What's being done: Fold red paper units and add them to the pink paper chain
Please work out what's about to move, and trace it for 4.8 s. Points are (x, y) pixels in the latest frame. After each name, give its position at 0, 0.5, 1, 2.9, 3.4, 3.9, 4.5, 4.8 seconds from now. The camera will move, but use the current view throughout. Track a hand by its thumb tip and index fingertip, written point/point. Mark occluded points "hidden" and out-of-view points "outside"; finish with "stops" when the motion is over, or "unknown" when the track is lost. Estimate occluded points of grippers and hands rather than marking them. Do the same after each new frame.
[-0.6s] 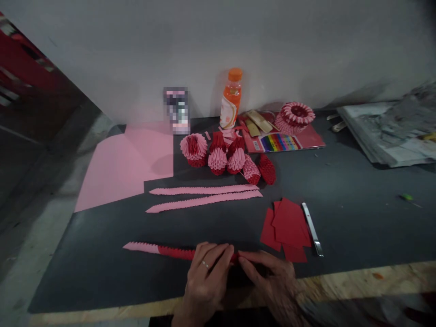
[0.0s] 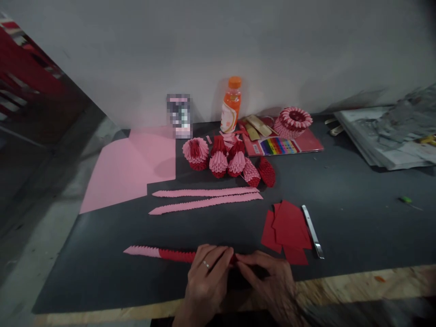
pink and red folded paper chain: (183, 256) (187, 248) (190, 246) (198, 232) stops
small red paper sheet: (292, 225) (292, 225) (292, 225) (245, 274) (239, 268) (233, 263) (231, 258) (231, 259)
right hand: (236, 259)/(231, 258) (238, 252)/(236, 246) (242, 245)/(240, 242) unknown

